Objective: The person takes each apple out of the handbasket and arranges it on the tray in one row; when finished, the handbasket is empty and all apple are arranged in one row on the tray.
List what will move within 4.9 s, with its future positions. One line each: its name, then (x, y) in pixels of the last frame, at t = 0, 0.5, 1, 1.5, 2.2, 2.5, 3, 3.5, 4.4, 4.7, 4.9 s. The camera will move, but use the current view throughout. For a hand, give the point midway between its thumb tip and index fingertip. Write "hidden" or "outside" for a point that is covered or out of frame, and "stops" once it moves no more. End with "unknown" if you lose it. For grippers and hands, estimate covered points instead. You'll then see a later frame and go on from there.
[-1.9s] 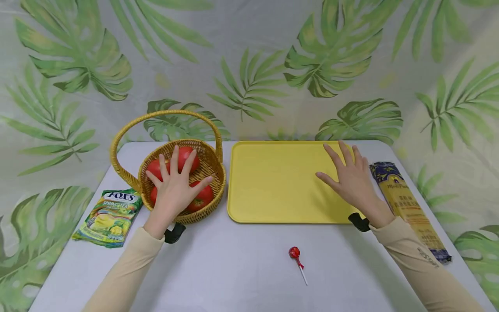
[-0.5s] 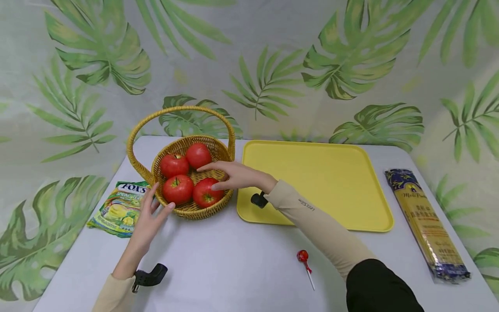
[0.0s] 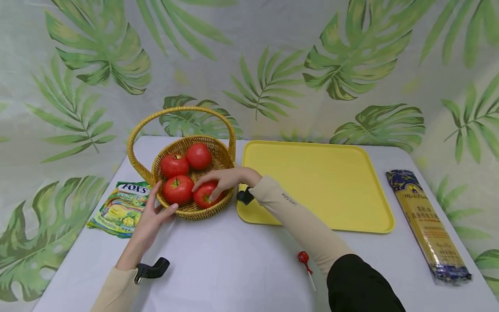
red apple: (208, 194) (207, 193) (211, 179) (245, 165) (268, 170) (264, 172) stops
right hand: (206, 195) (206, 191) (213, 170) (250, 155) (273, 161) (270, 163) (273, 161) (249, 158) (185, 188) (178, 187) (177, 187)

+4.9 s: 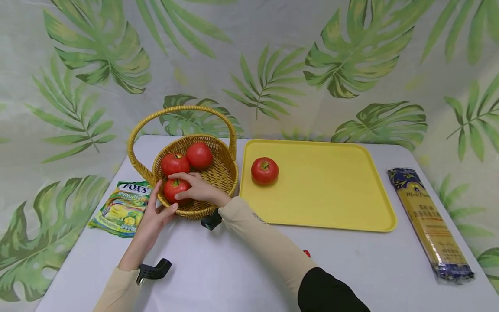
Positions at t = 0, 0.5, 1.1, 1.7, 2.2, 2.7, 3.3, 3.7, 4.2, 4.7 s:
red apple: (178, 189) (179, 189) (198, 178) (232, 166) (267, 157) (295, 161) (297, 173) stops
right hand: (177, 187) (179, 188) (198, 176) (234, 163) (268, 154) (297, 157) (298, 170) (299, 169) (294, 159) (239, 159)

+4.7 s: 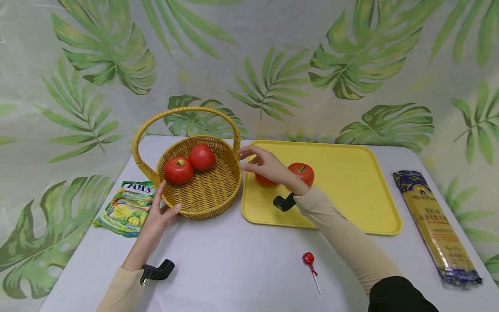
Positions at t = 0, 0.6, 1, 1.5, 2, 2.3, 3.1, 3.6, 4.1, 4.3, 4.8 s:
red apple: (202, 158) (202, 158) (202, 158) (201, 156) (202, 157) (203, 157) (218, 167) (260, 163) (310, 160) (329, 162) (338, 178)
right hand: (243, 159) (209, 151) (204, 150) (203, 146) (204, 149) (203, 149) (217, 165) (259, 159) (309, 156) (326, 158) (335, 174)

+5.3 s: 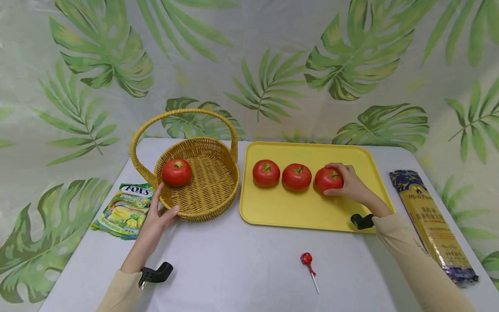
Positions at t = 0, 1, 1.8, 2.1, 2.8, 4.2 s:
red apple: (177, 172) (177, 172) (177, 172) (177, 172) (175, 172) (187, 165)
right hand: (327, 178) (277, 167) (203, 159) (194, 156) (183, 165) (189, 160)

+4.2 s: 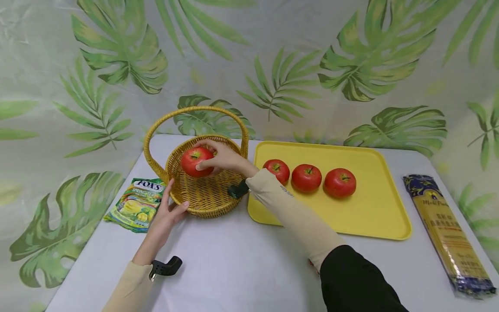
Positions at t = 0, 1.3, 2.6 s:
red apple: (198, 162) (310, 163) (385, 188)
right hand: (200, 157) (314, 158) (392, 181)

